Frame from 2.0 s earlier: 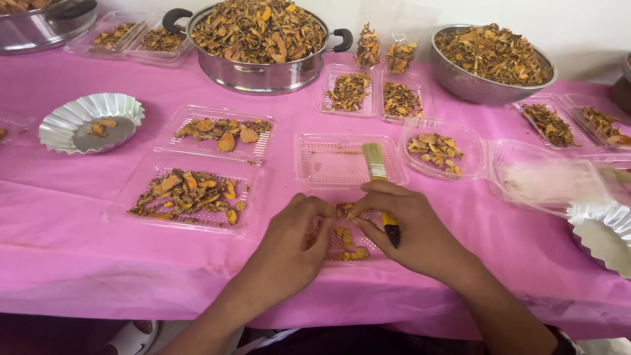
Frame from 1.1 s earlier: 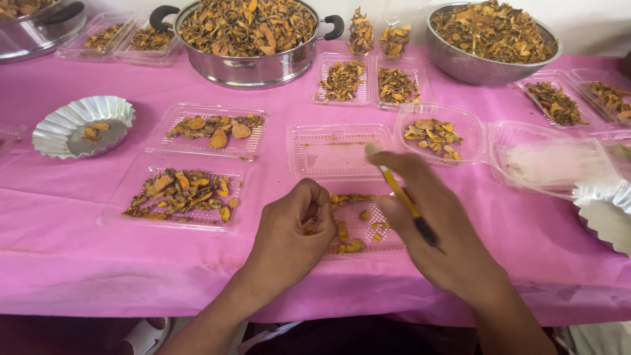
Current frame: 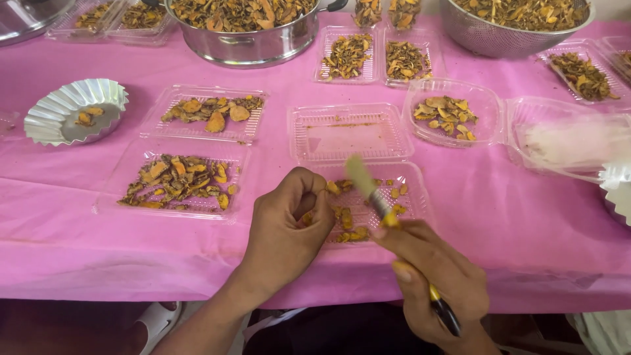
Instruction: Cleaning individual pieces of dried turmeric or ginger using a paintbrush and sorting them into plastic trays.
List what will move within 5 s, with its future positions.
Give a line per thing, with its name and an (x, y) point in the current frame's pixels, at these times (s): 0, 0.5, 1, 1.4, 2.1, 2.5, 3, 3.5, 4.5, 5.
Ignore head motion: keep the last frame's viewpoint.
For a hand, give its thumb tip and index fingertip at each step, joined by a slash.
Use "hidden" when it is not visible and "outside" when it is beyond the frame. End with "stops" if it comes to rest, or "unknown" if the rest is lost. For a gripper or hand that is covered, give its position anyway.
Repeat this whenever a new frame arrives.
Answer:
yellow-handled paintbrush: (404, 247) (389, 208) (416, 227) (418, 280) (370, 210) (486, 81) (368, 185) (392, 180) (408, 255) (389, 199)
small dried turmeric slice: (332, 186) (349, 217) (341, 203) (339, 202) (340, 215) hidden hidden hidden hidden hidden
small dried turmeric slice: hidden hidden hidden hidden hidden hidden (348, 219) (348, 190) (336, 187) (348, 206)
left hand: (326, 208)/(320, 209) (341, 214)/(337, 217) (337, 213)/(334, 222) (338, 209)/(342, 215) (335, 217)/(338, 225) (306, 203)/(312, 199) (309, 203)/(317, 205) (345, 199)/(349, 203) (342, 201)/(334, 208) (340, 207)/(335, 220)
right hand: (400, 264)/(384, 232) (365, 217)/(360, 211) (402, 219)/(397, 192) (422, 286)/(408, 254) (345, 225)/(342, 204) (459, 88)/(462, 85) (359, 216)/(339, 224) (355, 194)/(352, 192) (414, 280)/(393, 232) (368, 209)/(359, 201)

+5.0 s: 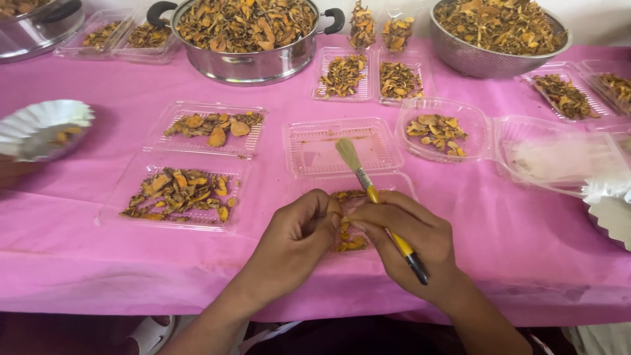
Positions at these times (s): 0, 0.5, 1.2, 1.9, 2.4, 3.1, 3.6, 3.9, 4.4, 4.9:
yellow-handled paintbrush: (383, 212) (415, 250) (366, 179) (470, 111) (412, 176) (421, 206) (414, 215) (407, 248) (413, 257) (373, 201)
small dried turmeric slice: (344, 219) (341, 199) (332, 187) hidden hidden hidden hidden hidden hidden hidden
small dried turmeric slice: hidden hidden hidden hidden (390, 209) (367, 214) (337, 201) (332, 195) (330, 194) (336, 207)
left hand: (336, 220)/(331, 232) (336, 209)/(329, 222) (327, 204)/(325, 212) (307, 203)/(309, 212) (308, 202)/(307, 213) (347, 219)/(349, 227) (330, 215)/(327, 223) (329, 198)/(323, 216) (326, 198)/(321, 214) (331, 209)/(326, 229)
right hand: (363, 222)/(354, 214) (423, 260)/(402, 218) (338, 198)/(334, 185) (460, 108)/(436, 106) (399, 212)/(383, 213) (374, 209)/(377, 210) (429, 217)/(400, 199) (442, 274)/(413, 233) (420, 267)/(400, 233) (351, 218)/(344, 209)

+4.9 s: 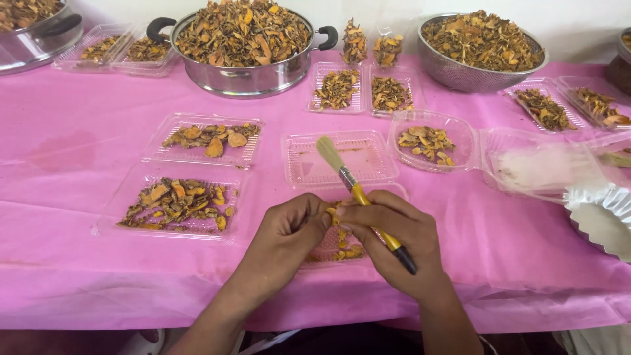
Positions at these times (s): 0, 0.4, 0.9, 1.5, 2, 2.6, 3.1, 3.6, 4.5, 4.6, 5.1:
yellow-handled paintbrush: (367, 206) (375, 201) (408, 269) (403, 247) (451, 114) (411, 172) (393, 188) (385, 194) (392, 264) (401, 256) (372, 202)
small dried turmeric slice: (332, 212) (342, 210) (328, 201) (322, 200) hidden hidden hidden hidden hidden hidden hidden
small dried turmeric slice: hidden hidden hidden hidden hidden (385, 207) (355, 215) (342, 213) (326, 203) (325, 203) (337, 205)
left hand: (327, 214)/(323, 233) (340, 221)/(342, 222) (324, 207)/(324, 219) (319, 207)/(316, 218) (305, 210)/(310, 204) (306, 220)/(311, 221) (327, 223)/(333, 219) (339, 222)/(332, 235) (321, 218)/(315, 225) (321, 217)/(315, 224) (331, 215)/(332, 223)
right hand: (346, 222)/(340, 214) (352, 208)/(351, 207) (407, 265)/(386, 242) (400, 239)/(379, 234) (427, 122)/(424, 122) (397, 207)/(381, 208) (363, 211)/(352, 211) (347, 218)/(343, 210) (405, 289)/(372, 255) (403, 263)/(380, 247) (353, 212)/(347, 208)

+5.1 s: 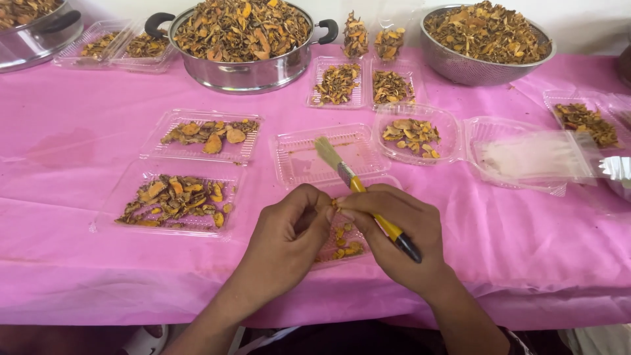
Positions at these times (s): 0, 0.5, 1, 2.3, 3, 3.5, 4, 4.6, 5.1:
yellow-handled paintbrush: (369, 201) (404, 227) (385, 289) (381, 172) (394, 191) (413, 201) (393, 267) (373, 219) (370, 215)
small dried turmeric slice: (334, 204) (329, 200) (324, 196) hidden hidden hidden hidden hidden hidden
small dried turmeric slice: hidden hidden hidden (354, 216) (345, 206) (334, 203) (329, 204) (330, 208) (336, 216)
left hand: (328, 214)/(329, 222) (331, 216)/(324, 222) (323, 202)/(317, 215) (299, 224)/(309, 222) (340, 215)/(344, 221) (330, 231)/(318, 230) (330, 216)/(321, 223) (324, 216)/(312, 226) (327, 219)/(329, 224)
right hand: (350, 211)/(344, 207) (398, 227)/(403, 191) (385, 284)/(369, 264) (358, 212)/(347, 210) (349, 211)/(350, 208) (403, 204)/(381, 186) (413, 278)/(379, 261) (361, 231)/(347, 211) (352, 221)/(346, 217)

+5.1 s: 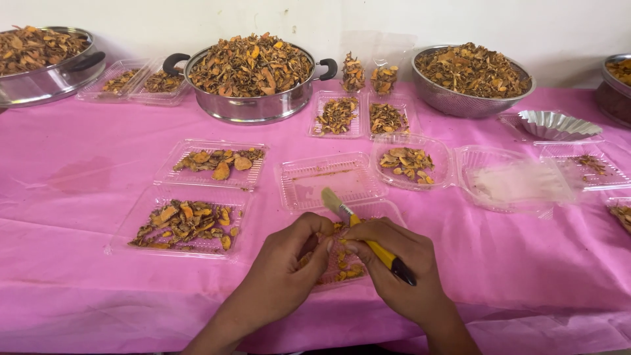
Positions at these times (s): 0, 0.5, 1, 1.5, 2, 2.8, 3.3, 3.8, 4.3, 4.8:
yellow-handled paintbrush: (369, 238) (370, 237) (383, 286) (357, 226) (427, 149) (322, 220) (322, 227) (365, 226) (359, 231) (375, 260)
small dried turmeric slice: (338, 240) (335, 238) (326, 229) (329, 231) hidden hidden hidden hidden hidden hidden
small dried turmeric slice: hidden hidden hidden hidden hidden hidden hidden (328, 240) (323, 245) (312, 227)
left hand: (330, 242)/(331, 247) (328, 244)/(331, 250) (322, 228)/(323, 239) (327, 231)/(328, 241) (308, 229)/(312, 230) (295, 234)/(308, 237) (294, 235)/(306, 239) (320, 246)/(320, 254) (317, 249)/(319, 259) (311, 233)/(303, 250)
right hand: (353, 244)/(347, 240) (360, 243)/(356, 231) (394, 297)/(372, 271) (334, 246)/(330, 223) (406, 156)/(401, 151) (314, 263)/(318, 273) (307, 269)/(305, 269) (331, 248)/(321, 238) (330, 252)/(316, 241) (406, 294)/(376, 252)

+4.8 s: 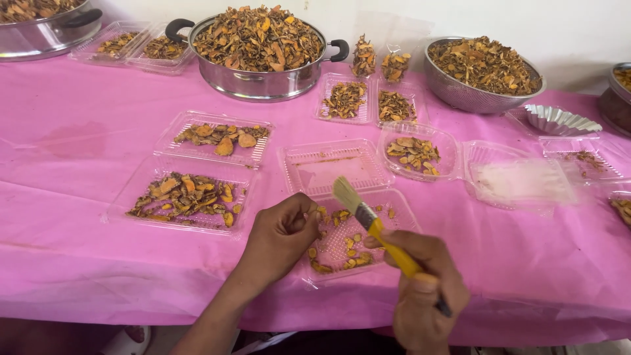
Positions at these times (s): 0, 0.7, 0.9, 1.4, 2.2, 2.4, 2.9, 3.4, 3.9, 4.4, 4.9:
yellow-handled paintbrush: (391, 247) (370, 276) (393, 255) (361, 210) (381, 224) (411, 266) (371, 285) (352, 223) (450, 130) (357, 183) (365, 189)
small dried turmeric slice: (321, 211) (322, 215) (322, 217) (327, 227) (328, 227) (328, 224) (323, 218) (326, 223) hidden hidden hidden
left hand: (319, 217)/(311, 233) (318, 222)/(324, 231) (318, 223)/(311, 236) (322, 228)/(323, 233) (323, 232)/(326, 239) (320, 226)/(322, 235) (317, 222)/(322, 232) (318, 223)/(323, 229) (305, 223)/(316, 207) (301, 227)/(313, 206) (314, 222)/(319, 215)
right hand: (425, 282)/(391, 239) (383, 283)/(357, 276) (382, 276)/(361, 252) (336, 232)/(330, 226) (359, 239)/(346, 226) (415, 296)/(390, 253) (390, 309)/(360, 291) (346, 227)/(337, 219) (438, 132)/(426, 122) (348, 219)/(339, 217) (345, 220)/(340, 218)

